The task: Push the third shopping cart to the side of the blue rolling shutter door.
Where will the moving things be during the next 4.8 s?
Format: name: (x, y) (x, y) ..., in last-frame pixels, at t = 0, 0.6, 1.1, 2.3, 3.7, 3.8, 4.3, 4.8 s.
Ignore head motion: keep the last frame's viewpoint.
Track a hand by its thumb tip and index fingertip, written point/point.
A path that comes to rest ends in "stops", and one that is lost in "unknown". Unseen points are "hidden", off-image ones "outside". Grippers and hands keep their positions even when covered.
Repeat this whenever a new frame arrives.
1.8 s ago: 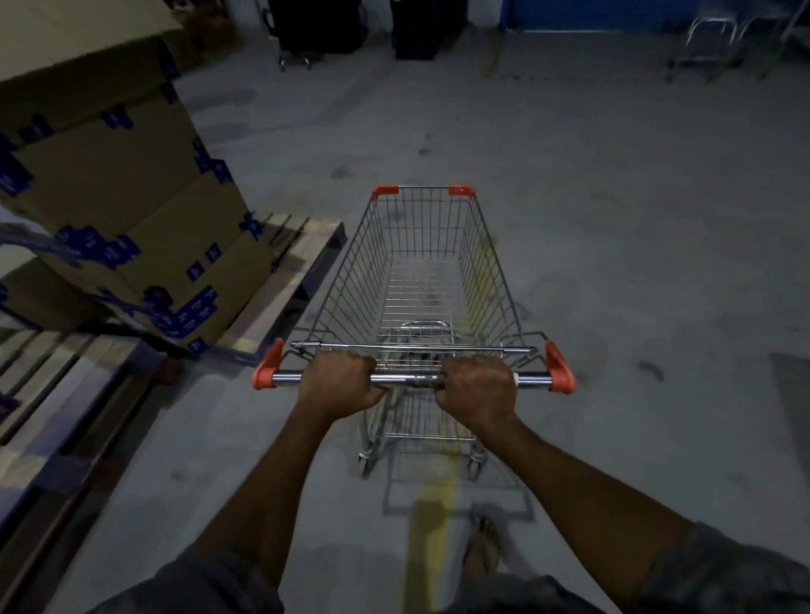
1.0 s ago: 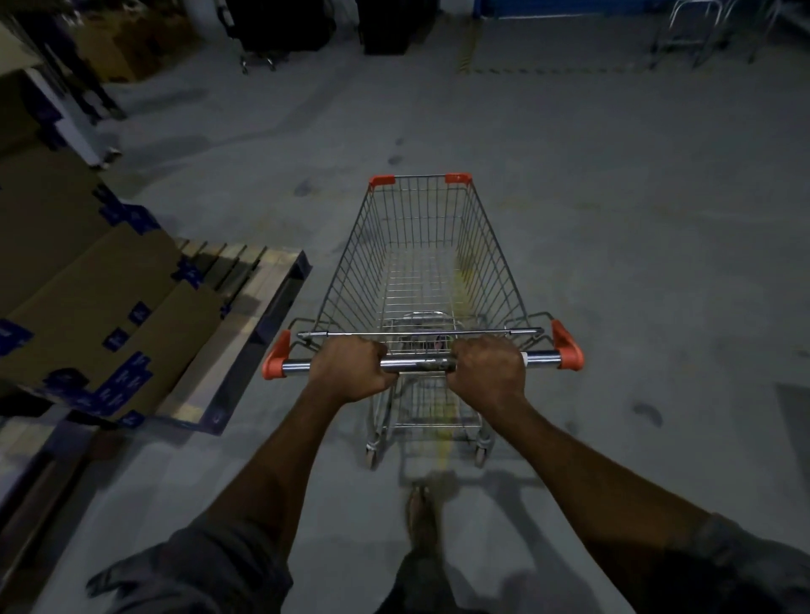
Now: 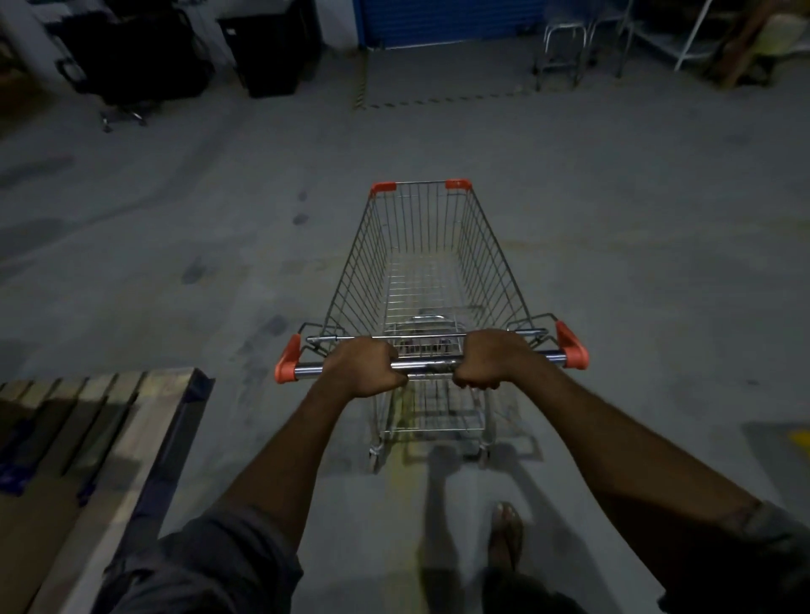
wire shopping cart with orange corners: (425, 301) (471, 197) (472, 130) (495, 53) (516, 5) (518, 5) outside outside
left hand: (408, 373)/(392, 364) (454, 243)/(436, 244) (453, 168)/(443, 167) (482, 78)/(475, 80) (501, 26)/(498, 23) (503, 22)/(500, 23) (516, 12)/(511, 13) outside/(519, 2)
right hand: (460, 377)/(478, 379) (495, 241)/(502, 242) (490, 164)/(496, 167) (506, 75)/(512, 77) (513, 27)/(522, 21) (517, 26)/(524, 21) (535, 4)/(538, 5) outside

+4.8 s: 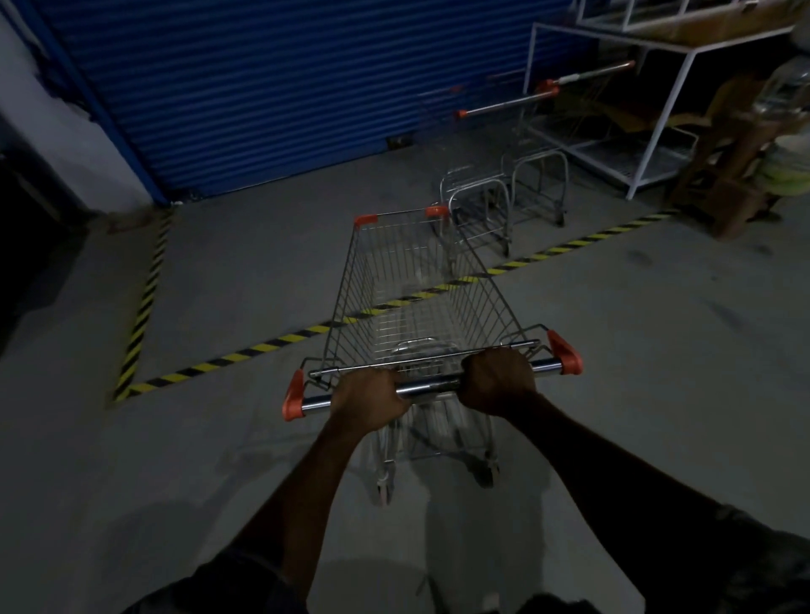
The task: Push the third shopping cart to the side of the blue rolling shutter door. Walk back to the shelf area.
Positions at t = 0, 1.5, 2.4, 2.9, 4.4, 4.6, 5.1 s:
wire shopping cart with orange corners: (419, 328) (402, 200) (380, 167) (371, 156) stops
left hand: (410, 394)/(399, 381) (407, 177)/(401, 177) (390, 141)/(385, 142) (372, 128)/(367, 129) (365, 142)/(359, 129) (372, 147)/(364, 138) (359, 140)/(348, 141)
right hand: (463, 379)/(477, 374) (437, 181)/(442, 176) (415, 133)/(420, 135) (397, 125)/(400, 123) (392, 137)/(395, 133) (395, 136)/(399, 140) (376, 143)/(377, 143)

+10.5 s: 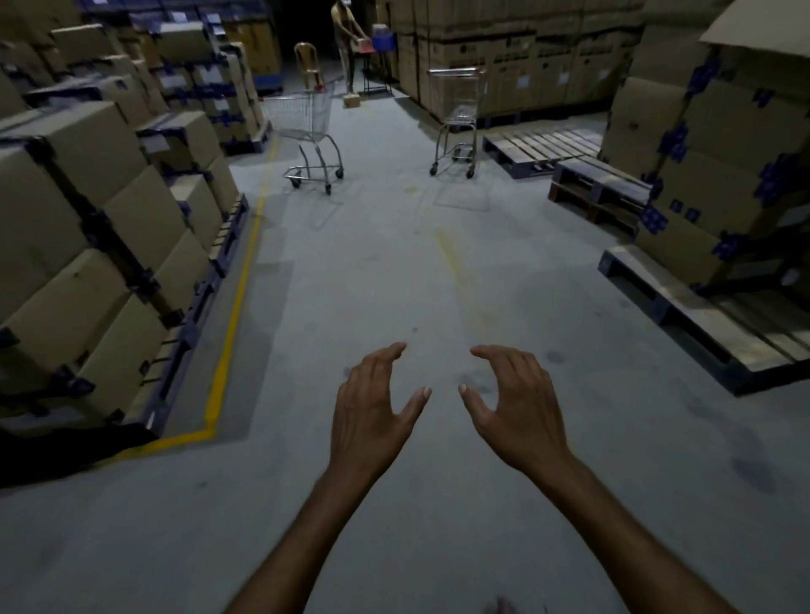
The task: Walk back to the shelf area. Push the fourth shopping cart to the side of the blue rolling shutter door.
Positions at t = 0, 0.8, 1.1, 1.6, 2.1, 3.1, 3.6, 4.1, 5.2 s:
left hand: (427, 389)/(401, 346) (425, 215)/(417, 202) (410, 184)/(405, 186) (410, 143)/(407, 137) (422, 116)/(419, 106) (420, 82)/(421, 74) (436, 67)/(433, 61) (432, 63)/(431, 61) (445, 59)/(445, 54)
right hand: (466, 387)/(475, 353) (447, 211)/(449, 202) (425, 186)/(427, 179) (423, 144)/(427, 137) (430, 110)/(431, 102) (435, 77)/(434, 71) (442, 69)/(444, 62) (437, 61)/(440, 59) (453, 61)/(454, 54)

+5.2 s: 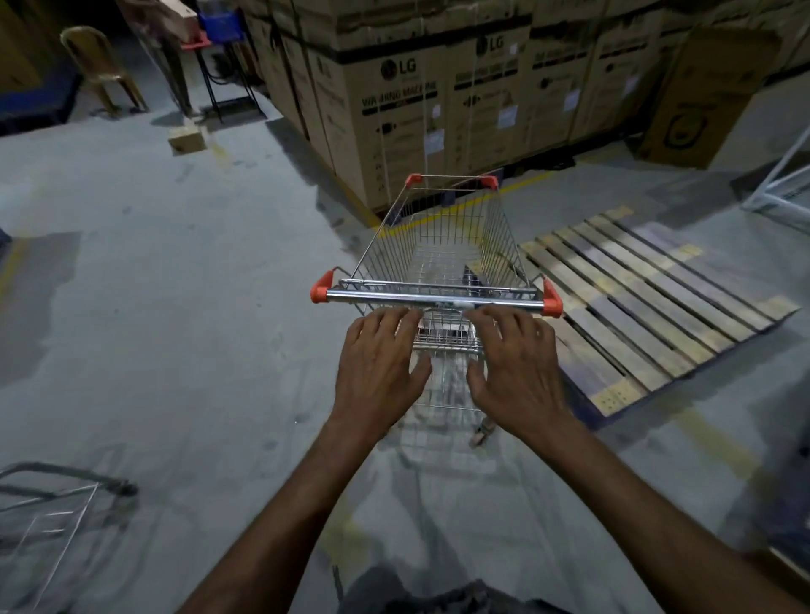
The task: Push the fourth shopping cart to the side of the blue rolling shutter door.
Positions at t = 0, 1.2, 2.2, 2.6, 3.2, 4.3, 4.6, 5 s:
wire shopping cart with orange corners: (443, 281) (453, 287) (487, 341) (519, 381) (568, 475) outside outside outside
left hand: (425, 352)/(414, 312) (406, 323)/(404, 304) (425, 445)/(403, 440) (399, 473)/(395, 455) outside/(376, 593) outside outside outside
right hand: (478, 364)/(473, 314) (451, 340)/(455, 309) (472, 441)/(484, 442) (444, 525)/(460, 513) outside outside outside outside

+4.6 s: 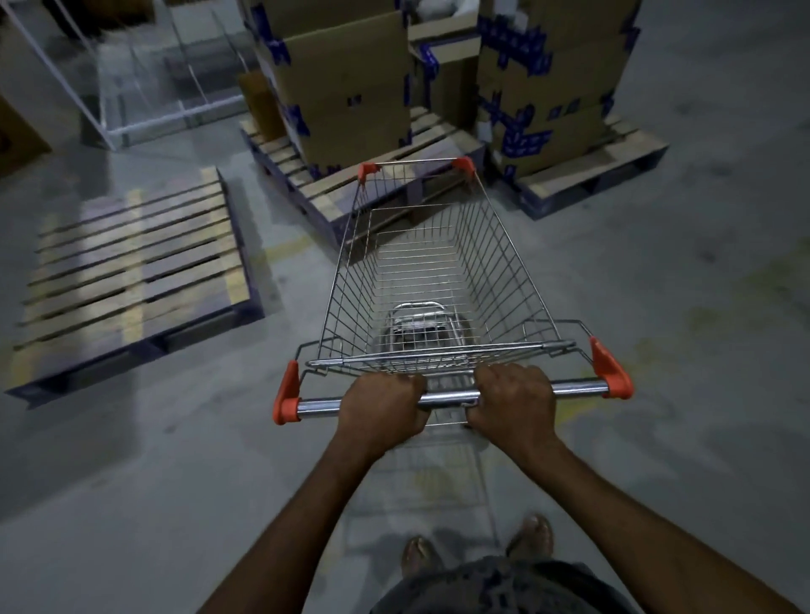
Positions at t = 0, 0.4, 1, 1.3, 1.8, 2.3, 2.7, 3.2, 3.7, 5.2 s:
wire shopping cart with orange corners: (429, 295) (488, 292) (606, 285) (673, 281) (782, 271) outside outside outside outside outside
left hand: (425, 398)/(412, 390) (456, 396)/(446, 389) (559, 380)/(544, 368) (613, 363)/(590, 355) (710, 336)/(686, 324) (758, 286)/(747, 273) outside outside outside outside
right hand: (489, 404)/(488, 395) (511, 415)/(516, 397) (616, 402)/(606, 388) (663, 394)/(658, 388) (757, 373)/(773, 369) outside outside outside outside outside

